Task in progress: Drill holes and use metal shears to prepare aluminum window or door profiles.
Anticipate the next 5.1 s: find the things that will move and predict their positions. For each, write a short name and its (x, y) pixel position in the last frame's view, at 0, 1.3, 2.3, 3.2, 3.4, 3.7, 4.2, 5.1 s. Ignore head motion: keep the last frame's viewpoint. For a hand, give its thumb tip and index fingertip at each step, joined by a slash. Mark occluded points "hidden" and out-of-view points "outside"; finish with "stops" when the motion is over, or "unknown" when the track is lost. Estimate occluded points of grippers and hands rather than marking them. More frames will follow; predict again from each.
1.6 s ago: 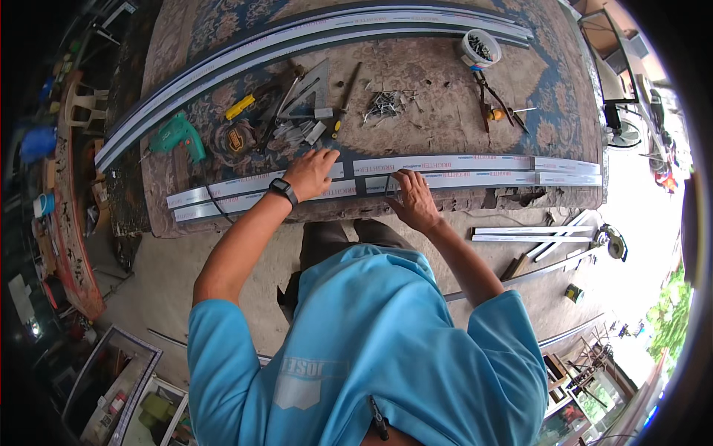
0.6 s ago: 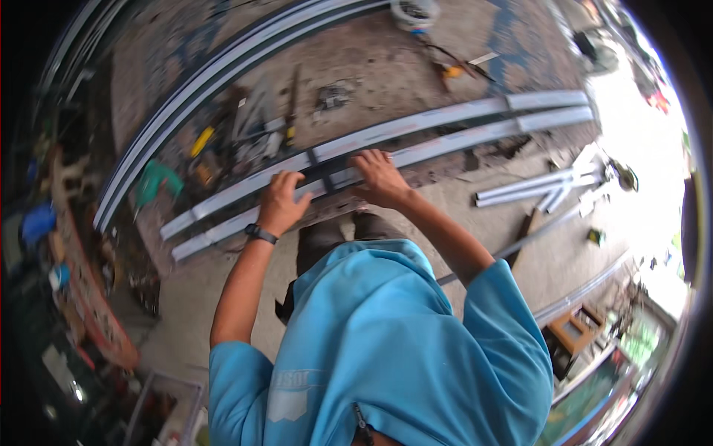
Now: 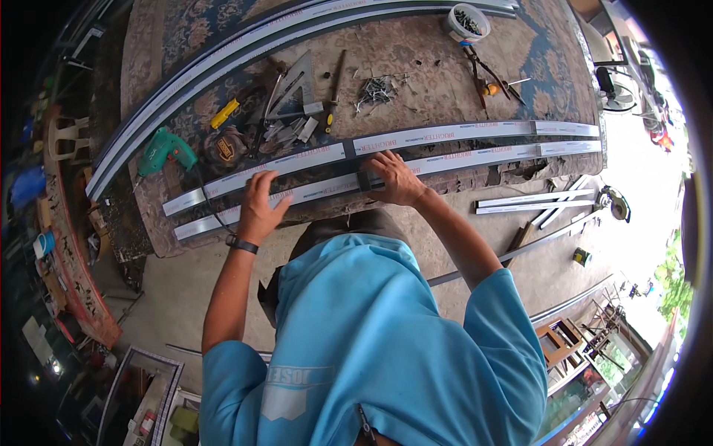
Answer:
green electric drill: (165, 149) (165, 149) (165, 149) (160, 149) (167, 146) (139, 180) (178, 245) (222, 240)
small aluminum angle bracket: (312, 108) (320, 110) (383, 171) (333, 213) (340, 211) (335, 213) (372, 169) (346, 215)
left hand: (289, 198)/(277, 173) (319, 116)/(315, 101) (362, 205)/(361, 169) (184, 137)/(149, 171) (185, 138)/(162, 155) (142, 174)/(143, 173) (196, 272)/(191, 247) (231, 279)/(221, 240)
right hand: (372, 195)/(364, 169) (375, 199)/(367, 166) (382, 180)/(386, 167) (338, 219)/(344, 216) (343, 222)/(352, 214) (337, 222)/(345, 209) (372, 181)/(382, 180) (343, 226)/(347, 210)

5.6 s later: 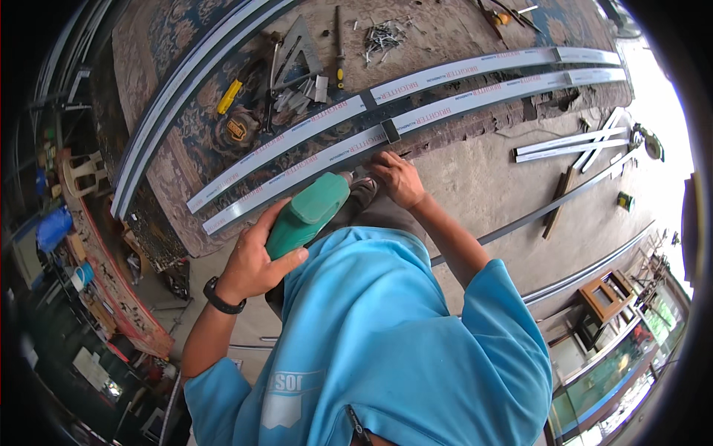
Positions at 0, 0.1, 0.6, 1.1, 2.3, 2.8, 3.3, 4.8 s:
green electric drill: (309, 214) (319, 207) (343, 198) (356, 184) (360, 213) (353, 208) (385, 183) (384, 188)
left hand: (305, 253)/(292, 201) (310, 245)/(298, 194) (318, 233)/(305, 183) (327, 222)/(312, 176) (323, 239)/(310, 187) (315, 253)/(317, 194) (335, 226)/(324, 168) (335, 233)/(327, 174)

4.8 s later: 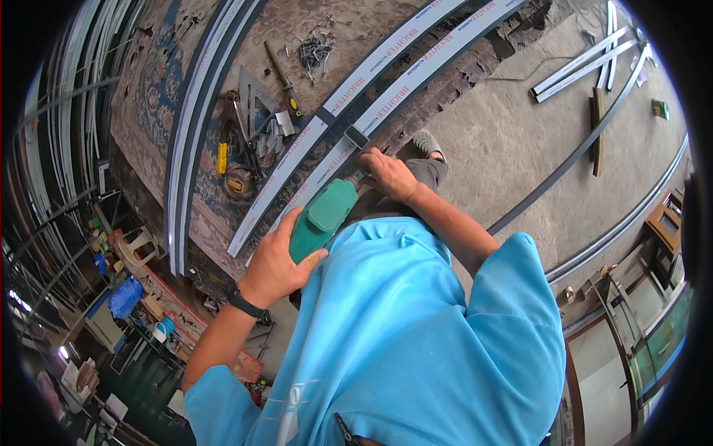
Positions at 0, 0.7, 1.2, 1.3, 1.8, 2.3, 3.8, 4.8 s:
green electric drill: (323, 216) (316, 182) (305, 164) (357, 198) (195, 286) (207, 225) stops
small aluminum angle bracket: (363, 172) (365, 170) (371, 170) (372, 171) (378, 171) (394, 139) (323, 181) (340, 148)
short dark rectangular tube offcut: (356, 137) (356, 137) (356, 137) (356, 137) (356, 137) (356, 137) (323, 170) (348, 142)
left hand: (325, 255)/(303, 206) (320, 216)/(307, 183) (309, 195)/(306, 168) (335, 224)/(339, 182) (203, 320)/(204, 278) (228, 209)/(204, 215) (331, 180)/(319, 175) (355, 149)/(334, 136)
right hand: (366, 182)/(361, 161) (365, 180)/(360, 160) (371, 178)/(364, 158) (375, 178)/(368, 158) (387, 175)/(376, 164) (401, 135)/(396, 144) (413, 178)/(388, 164) (385, 152)/(364, 127)

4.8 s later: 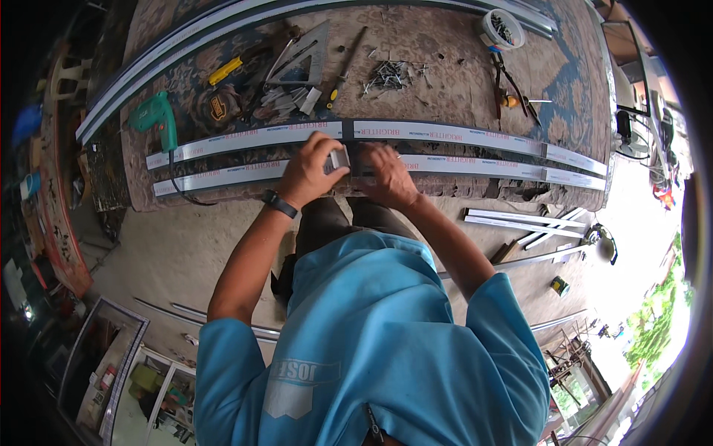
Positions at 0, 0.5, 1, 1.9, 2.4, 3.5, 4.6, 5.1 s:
small aluminum angle bracket: (334, 161) (313, 158) hidden hidden hidden hidden hidden hidden
short dark rectangular tube offcut: (340, 158) (320, 154) (360, 166) (359, 165) (357, 164) (363, 169) stops
left hand: (344, 171)/(340, 149) (328, 170)/(319, 145) (355, 183)/(359, 148) (355, 169)/(345, 152) (355, 174)/(340, 152) (359, 180)/(355, 153) (344, 185)/(340, 150) (345, 185)/(339, 149)
right hand: (356, 188)/(360, 158) (365, 216)/(355, 193) (359, 180)/(364, 151) (361, 179)/(363, 154) (360, 181)/(364, 153) (371, 182)/(363, 164) stops

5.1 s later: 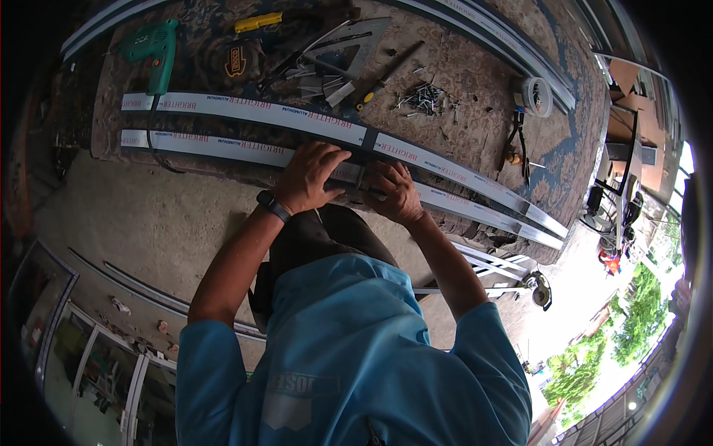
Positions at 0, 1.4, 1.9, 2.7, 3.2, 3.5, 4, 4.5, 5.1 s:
left hand: (339, 190)/(350, 154) (355, 193)/(364, 168) (353, 192)/(361, 163) (268, 144)/(263, 105) (354, 196)/(364, 164) (350, 194)/(359, 165) (347, 190)/(356, 157) (359, 189)/(353, 181) (359, 187)/(351, 183)

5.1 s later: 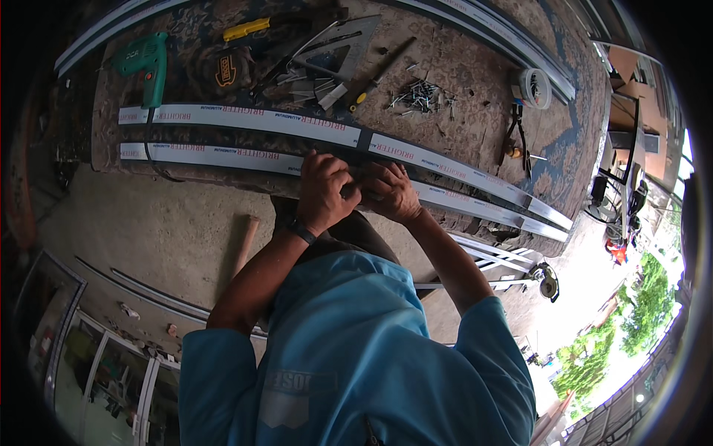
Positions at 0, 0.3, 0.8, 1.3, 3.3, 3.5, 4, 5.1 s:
green electric drill: (145, 59) (145, 59) (148, 61) (110, 90) (401, 206) (394, 202) (398, 197) (404, 193)
left hand: (356, 188)/(349, 184) (353, 188)/(348, 182) (165, 85)/(127, 86) (125, 88)/(116, 86) (367, 228)/(365, 160) (358, 224)/(360, 159) (369, 214)/(364, 155) (392, 212)/(364, 169)
right hand: (361, 203)/(360, 182) (359, 202)/(358, 181) (366, 198)/(365, 187) (352, 199)/(350, 182) (345, 189)/(343, 176) (345, 189)/(344, 176) (349, 189)/(347, 177) (358, 186)/(359, 170)

